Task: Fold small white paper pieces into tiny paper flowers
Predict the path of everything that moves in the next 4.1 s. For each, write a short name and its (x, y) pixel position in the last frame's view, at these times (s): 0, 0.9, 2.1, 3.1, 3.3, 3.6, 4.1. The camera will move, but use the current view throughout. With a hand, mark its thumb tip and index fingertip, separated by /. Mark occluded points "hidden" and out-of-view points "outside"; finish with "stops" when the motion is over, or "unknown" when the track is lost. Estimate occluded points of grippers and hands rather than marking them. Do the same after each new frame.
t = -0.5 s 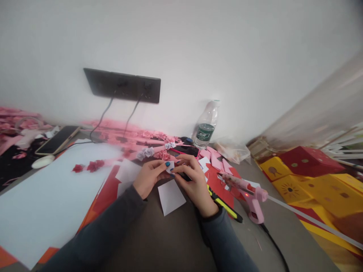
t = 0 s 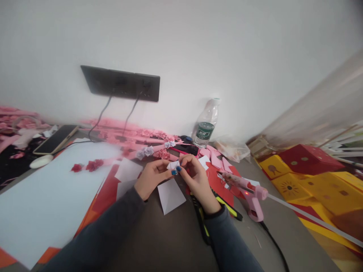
left hand: (178, 171)/(176, 166) (178, 171)/(176, 166) (181, 174)/(174, 177) (175, 163)/(175, 169) (182, 172)/(177, 167) (176, 168)/(170, 166) (173, 167)/(169, 166)

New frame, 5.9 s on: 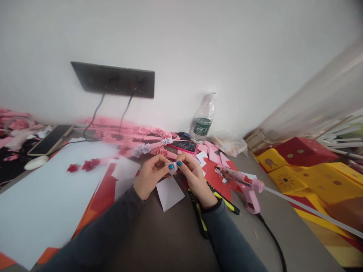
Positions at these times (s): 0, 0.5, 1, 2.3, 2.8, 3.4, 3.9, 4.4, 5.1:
left hand: (175, 164)/(170, 167) (175, 167)/(171, 166) (171, 165)/(168, 160) (169, 159)/(166, 161) (172, 163)/(167, 161) (171, 163)/(170, 159) (169, 162)/(168, 161) (172, 165)/(169, 167) (174, 165)/(171, 165)
right hand: (179, 160)/(178, 166) (174, 165)/(176, 174) (175, 162)/(177, 166) (175, 163)/(171, 157) (179, 162)/(173, 158) (176, 164)/(168, 161) (180, 160)/(175, 158) (174, 163)/(174, 167) (174, 163)/(175, 168)

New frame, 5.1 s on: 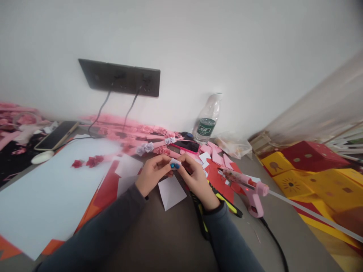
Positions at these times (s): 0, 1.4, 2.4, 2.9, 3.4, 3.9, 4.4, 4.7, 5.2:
left hand: (177, 164)/(174, 164) (170, 163)/(178, 155) (171, 158)/(172, 159) (177, 161)/(172, 165) (177, 163)/(168, 167) (179, 166)/(172, 168) (180, 170)/(168, 172) (181, 171)/(176, 168) (178, 165)/(170, 169)
right hand: (177, 163)/(178, 167) (175, 165)/(178, 169) (176, 164)/(178, 169) (178, 162)/(179, 170) (178, 162)/(181, 173) (177, 163)/(180, 173) (177, 163)/(183, 175) (178, 163)/(182, 175) (179, 162)/(180, 170)

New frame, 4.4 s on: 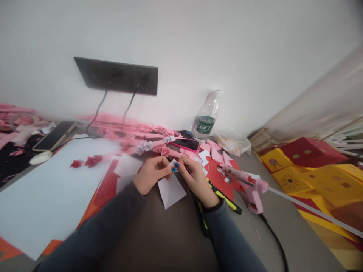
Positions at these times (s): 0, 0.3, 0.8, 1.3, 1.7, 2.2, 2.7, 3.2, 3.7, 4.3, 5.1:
left hand: (179, 168)/(167, 171) (181, 169)/(175, 167) (177, 163)/(169, 168) (173, 159)/(170, 163) (176, 160)/(173, 164) (178, 168)/(175, 163) (174, 162)/(173, 160) (173, 164)/(173, 163) (174, 163)/(169, 159) (172, 163)/(168, 156) (172, 166)/(175, 162)
right hand: (176, 162)/(182, 173) (177, 161)/(181, 173) (178, 160)/(179, 169) (173, 164)/(172, 162) (177, 161)/(177, 167) (178, 160)/(179, 165) (176, 161)/(177, 163) (175, 162)/(177, 166) (177, 161)/(177, 165) (177, 160)/(178, 164) (178, 161)/(182, 168)

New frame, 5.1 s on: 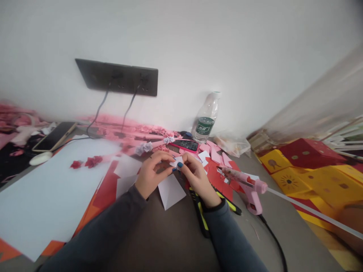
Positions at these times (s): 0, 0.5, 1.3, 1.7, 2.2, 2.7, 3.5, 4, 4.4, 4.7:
left hand: (172, 167)/(175, 163) (174, 166)/(174, 165) (175, 166)/(174, 161) (173, 166)/(173, 162) (173, 163)/(170, 158) (170, 161)/(167, 157) (169, 158)/(168, 158) (169, 157)/(167, 156) (172, 159)/(171, 157) (169, 158)/(170, 159)
right hand: (178, 162)/(182, 168) (178, 162)/(182, 168) (177, 163)/(177, 168) (177, 163)/(177, 168) (175, 164)/(176, 168) (177, 162)/(178, 167) (177, 162)/(177, 157) (176, 164)/(175, 154) (178, 161)/(176, 157) (179, 162)/(176, 161)

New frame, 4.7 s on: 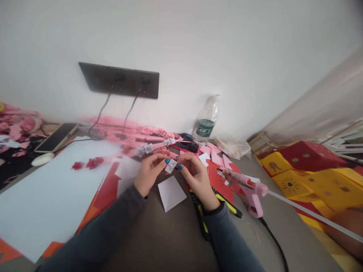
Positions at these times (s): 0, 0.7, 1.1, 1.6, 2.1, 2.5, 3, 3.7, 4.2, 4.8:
small folded white paper: (171, 165) (170, 165) (169, 165) (170, 165) (172, 165) (174, 167) (175, 168) (177, 170) (178, 173) (175, 167)
left hand: (170, 159)/(171, 161) (170, 162)/(168, 157) (170, 162)/(168, 157) (170, 163)/(168, 158) (171, 167)/(171, 162) (174, 167)/(173, 163) (179, 171)/(174, 169) (178, 170)/(176, 169) (179, 173)/(176, 173) (172, 164)/(171, 160)
right hand: (179, 164)/(177, 162) (178, 166)/(175, 166) (176, 166)/(172, 169) (176, 166)/(175, 168) (178, 164)/(176, 166) (177, 163)/(178, 159) (177, 164)/(179, 158) (181, 164)/(178, 165) stops

